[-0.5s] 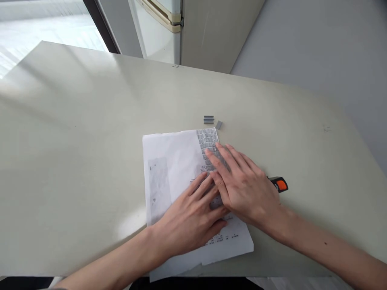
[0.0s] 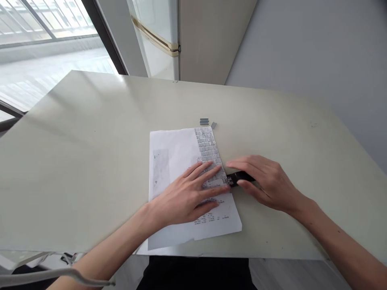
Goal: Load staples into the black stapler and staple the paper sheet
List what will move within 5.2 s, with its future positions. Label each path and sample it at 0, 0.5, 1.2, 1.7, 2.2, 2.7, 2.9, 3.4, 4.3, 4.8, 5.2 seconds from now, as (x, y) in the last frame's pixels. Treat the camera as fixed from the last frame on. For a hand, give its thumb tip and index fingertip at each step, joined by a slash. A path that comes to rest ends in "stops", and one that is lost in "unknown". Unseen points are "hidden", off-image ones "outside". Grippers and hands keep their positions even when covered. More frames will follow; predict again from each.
black stapler: (244, 178) (265, 155) (279, 136) (290, 129) (285, 133) (277, 135) (279, 135) (278, 138) (214, 148) (214, 148) (210, 147)
printed paper sheet: (190, 185) (184, 183) (245, 192) (297, 156) (305, 166) (308, 173) (315, 171) stops
left hand: (218, 205)/(229, 188) (177, 186)/(188, 163) (228, 193)/(242, 167) (287, 154)/(284, 140) (293, 165)/(293, 154) (292, 170)/(292, 160) (292, 167)/(296, 162) (245, 166)/(248, 167) (204, 149)/(196, 151) (204, 146)/(197, 147) (201, 146)/(199, 146)
right hand: (237, 179)/(227, 169) (267, 160)/(269, 152) (295, 136)/(292, 136) (317, 126)/(312, 127) (308, 131)/(307, 130) (298, 136)/(302, 132) (299, 136)/(304, 131) (294, 138)/(296, 135) (221, 143)/(217, 141) (239, 131)/(227, 135) (228, 139)/(222, 142)

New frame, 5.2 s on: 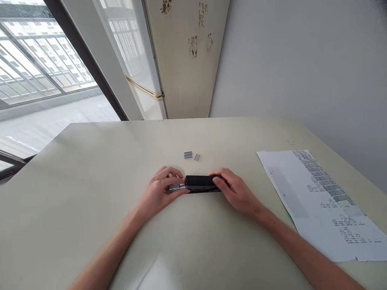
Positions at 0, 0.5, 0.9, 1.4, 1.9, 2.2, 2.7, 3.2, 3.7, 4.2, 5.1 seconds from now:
black stapler: (201, 184) (205, 180) (199, 190) (215, 173) (214, 176) (216, 174) (197, 173) (175, 155) stops
short strip of staples: hidden hidden (167, 180) (171, 186) (175, 193) (178, 194) (171, 193) (164, 191) (274, 165) (298, 168) (336, 172)
left hand: (188, 189)/(187, 187) (163, 162)/(178, 163) (168, 173)/(178, 167) (168, 170)/(174, 163) (182, 186)/(188, 172) (188, 190)/(193, 173) (153, 169)/(158, 170) (158, 171)/(175, 168) (179, 172)/(194, 177) (179, 173)/(189, 172) (185, 177)/(189, 176)
right hand: (212, 180)/(209, 180) (218, 190)/(210, 182) (214, 201)/(199, 203) (220, 184)/(221, 175) (215, 185)/(218, 176) (214, 182)/(218, 173) (194, 178)/(200, 171) (165, 198)/(160, 187) (274, 170)/(274, 164) (341, 173)/(339, 171) (232, 181)/(225, 170)

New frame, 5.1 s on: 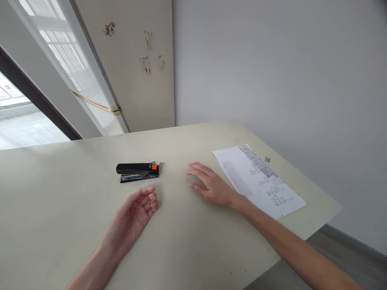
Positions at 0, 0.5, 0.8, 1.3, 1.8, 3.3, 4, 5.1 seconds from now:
printed paper sheet: (256, 179) (256, 179) (256, 179) (256, 179) (256, 179) (168, 237) (153, 253) (140, 262)
left hand: (146, 191)/(149, 190) (148, 192)/(150, 192) (150, 193)/(155, 192) (149, 192)/(155, 190) (138, 186)/(144, 180) (146, 199)/(151, 196) (160, 215)/(163, 197) (159, 212)/(155, 189)
right hand: (193, 185)/(187, 176) (190, 188)/(184, 178) (190, 189)/(184, 178) (190, 189)/(185, 179) (191, 188)/(184, 179) (201, 228)/(190, 207) (174, 225)/(162, 203) (136, 176)/(138, 169)

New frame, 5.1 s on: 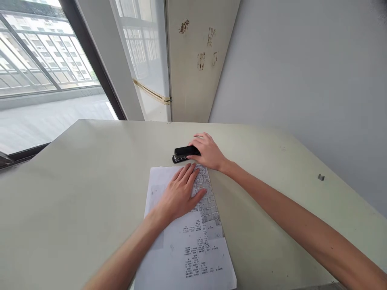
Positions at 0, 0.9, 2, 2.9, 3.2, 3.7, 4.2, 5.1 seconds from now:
black stapler: (187, 153) (243, 175) (243, 174) (247, 174) stops
printed paper sheet: (184, 224) (184, 217) stops
strip of staples: (205, 152) (205, 152) hidden hidden hidden (193, 174) (196, 172) (202, 168)
left hand: (205, 190)/(200, 170) (199, 177)/(200, 166) (216, 147)/(212, 148) (227, 177)/(220, 175) (216, 177)/(208, 176) (199, 168)/(201, 157) (201, 167)/(197, 160) (204, 169)/(207, 166)
right hand: (187, 155)/(188, 150) (241, 179)/(236, 172) (258, 160)/(244, 164) (248, 169)/(240, 172) stops

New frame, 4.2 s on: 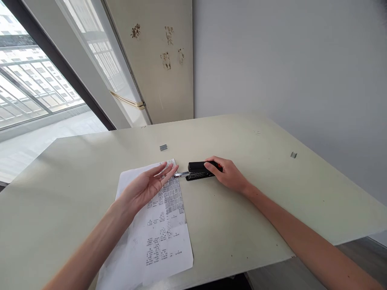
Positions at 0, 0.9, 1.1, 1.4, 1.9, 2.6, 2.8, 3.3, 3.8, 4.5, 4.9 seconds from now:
strip of staples: (160, 175) (165, 170) (163, 169) (164, 168) (161, 169) (176, 174) (178, 172) (179, 175) (180, 175) hidden hidden
left hand: (162, 169)/(164, 162) (163, 171)/(168, 168) (163, 167)/(170, 167) (162, 166)/(171, 168) (161, 169)/(166, 172) (175, 174)/(174, 172) (178, 174)/(178, 171) (179, 177)/(178, 176) (177, 179)/(178, 176) (195, 182)/(197, 168) (198, 183)/(198, 170)
right hand: (205, 164)/(204, 169) (206, 164)/(205, 169) (205, 164)/(204, 169) (205, 164)/(204, 169) (205, 164)/(205, 170) (205, 164)/(204, 170) (205, 164)/(204, 169) (204, 164)/(204, 170) (205, 164)/(204, 169) (211, 158)/(209, 171) (211, 158)/(209, 171)

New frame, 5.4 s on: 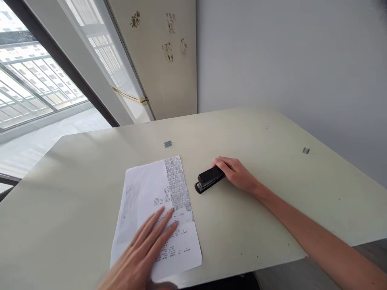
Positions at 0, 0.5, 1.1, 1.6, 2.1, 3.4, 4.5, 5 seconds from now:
black stapler: (210, 179) (206, 203) (210, 204) (200, 210) (202, 211) (223, 194) (229, 173) (231, 167)
printed paper sheet: (156, 213) (154, 228) (165, 228) (169, 226) (171, 226) (170, 223) (152, 219) (202, 208)
left hand: (174, 288)/(176, 227) outside/(174, 256) (188, 276)/(200, 230) (198, 249)/(207, 217) (198, 249)/(208, 220) (196, 244)/(203, 219) (138, 236)/(143, 205) (191, 216)/(195, 189)
right hand: (215, 160)/(217, 173) (214, 178)/(215, 194) (201, 176)/(201, 179) (186, 191)/(183, 188) (187, 192)/(186, 188) (185, 198)/(179, 182) (230, 179)/(233, 172) (233, 171)/(234, 166)

